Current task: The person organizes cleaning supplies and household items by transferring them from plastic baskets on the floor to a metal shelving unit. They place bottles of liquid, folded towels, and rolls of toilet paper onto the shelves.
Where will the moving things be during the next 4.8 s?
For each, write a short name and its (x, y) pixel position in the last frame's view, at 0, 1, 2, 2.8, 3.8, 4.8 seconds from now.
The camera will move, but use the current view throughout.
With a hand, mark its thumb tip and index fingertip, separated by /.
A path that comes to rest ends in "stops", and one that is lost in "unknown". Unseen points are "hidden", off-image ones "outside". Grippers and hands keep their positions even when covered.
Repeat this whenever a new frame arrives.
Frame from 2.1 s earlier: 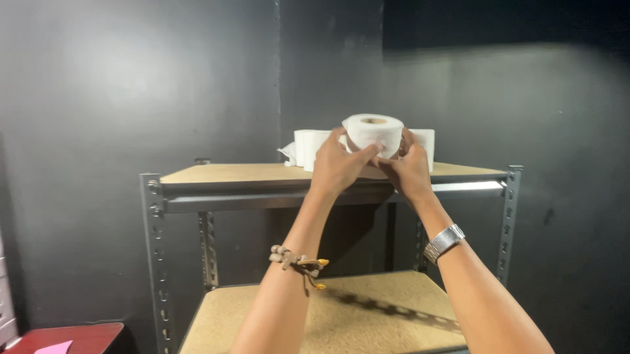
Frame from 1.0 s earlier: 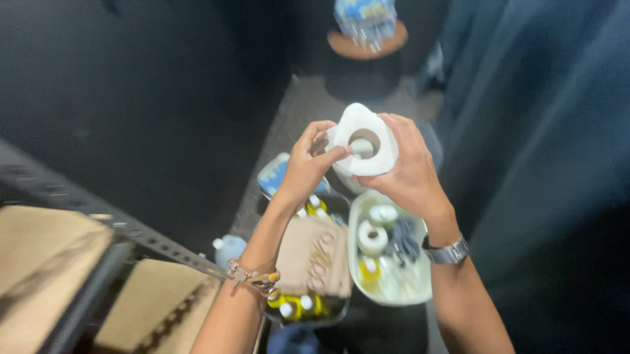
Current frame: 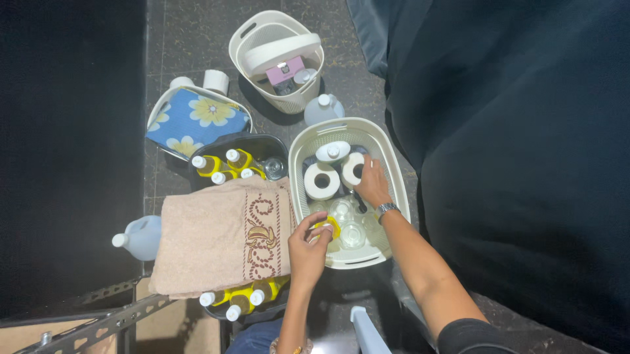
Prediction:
white toilet paper roll: hidden hidden hidden hidden outside (330, 193)

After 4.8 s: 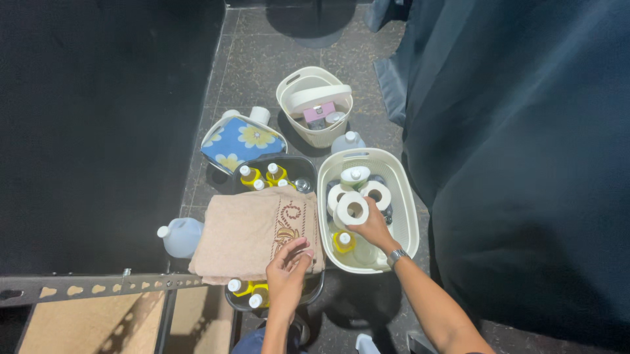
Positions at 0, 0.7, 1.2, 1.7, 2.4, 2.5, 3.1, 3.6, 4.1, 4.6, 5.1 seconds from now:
white toilet paper roll: (352, 209) (337, 216) (340, 222) (338, 235) hidden hidden hidden hidden hidden hidden hidden
right hand: (344, 229)/(357, 198) (334, 240)/(341, 203) (336, 244)/(348, 212) (336, 244)/(343, 205) unknown

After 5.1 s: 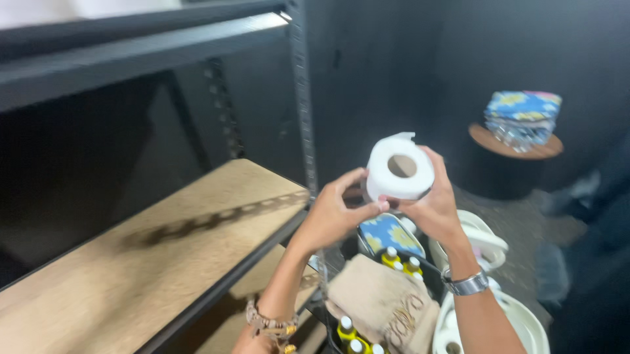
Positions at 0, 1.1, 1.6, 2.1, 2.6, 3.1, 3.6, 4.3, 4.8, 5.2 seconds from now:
white toilet paper roll: (400, 172) outside outside (476, 335) hidden hidden hidden hidden hidden hidden
left hand: (389, 213)/(373, 176) outside outside (460, 309)/(460, 293) (37, 182)/(12, 140) outside outside outside outside outside
right hand: (383, 206)/(418, 153) outside/(509, 349) outside (467, 332)/(478, 316) (162, 127)/(160, 104) outside outside outside outside outside

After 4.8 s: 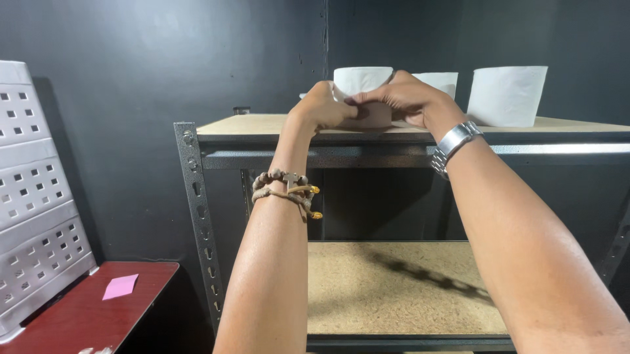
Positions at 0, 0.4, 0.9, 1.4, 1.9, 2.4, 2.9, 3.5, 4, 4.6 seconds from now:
white toilet paper roll: (362, 95) (368, 88) outside outside outside outside outside hidden hidden hidden
white toilet paper roll: (506, 96) (506, 96) (506, 96) (506, 96) (506, 96) (506, 96) (506, 96) (506, 96) (506, 96) (493, 109)
left hand: (360, 115)/(349, 115) (377, 117)/(348, 93) (591, 153)/(577, 122) unknown
right hand: (347, 103)/(353, 101) (353, 102)/(361, 81) outside/(624, 140) unknown

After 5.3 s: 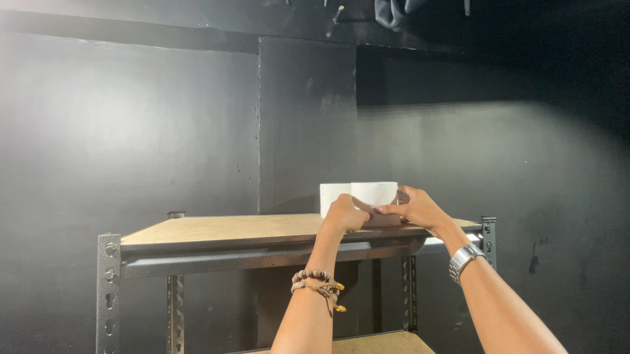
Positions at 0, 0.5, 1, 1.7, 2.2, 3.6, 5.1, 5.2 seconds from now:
white toilet paper roll: (375, 202) (407, 184) outside outside outside hidden hidden hidden
white toilet paper roll: (333, 196) (333, 196) (333, 196) (333, 196) (333, 196) (333, 196) (304, 191) (300, 192)
left hand: (370, 226)/(356, 214) (398, 208)/(380, 183) outside/(622, 274) outside outside outside (299, 213)/(275, 200) (299, 213)/(274, 199)
right hand: (373, 216)/(388, 198) (408, 203)/(424, 178) outside outside outside outside (296, 190)/(303, 181) (295, 191)/(301, 182)

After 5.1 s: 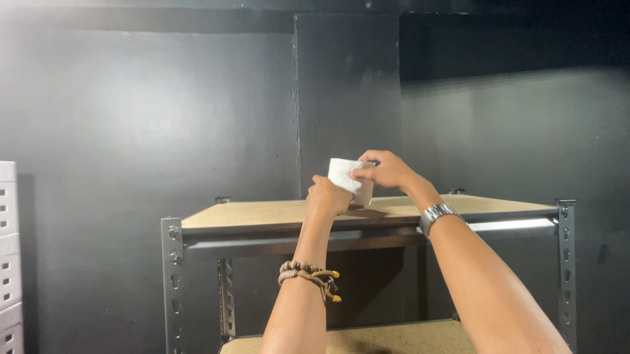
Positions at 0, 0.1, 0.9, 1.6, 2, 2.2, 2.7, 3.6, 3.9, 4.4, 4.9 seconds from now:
white toilet paper roll: (351, 181) (348, 183) (362, 152) outside hidden hidden hidden hidden hidden hidden hidden
left hand: (348, 204)/(323, 191) (349, 204)/(323, 190) (360, 180)/(345, 156) outside unknown
right hand: (345, 181)/(352, 172) (345, 183)/(350, 173) (353, 171)/(370, 139) outside unknown

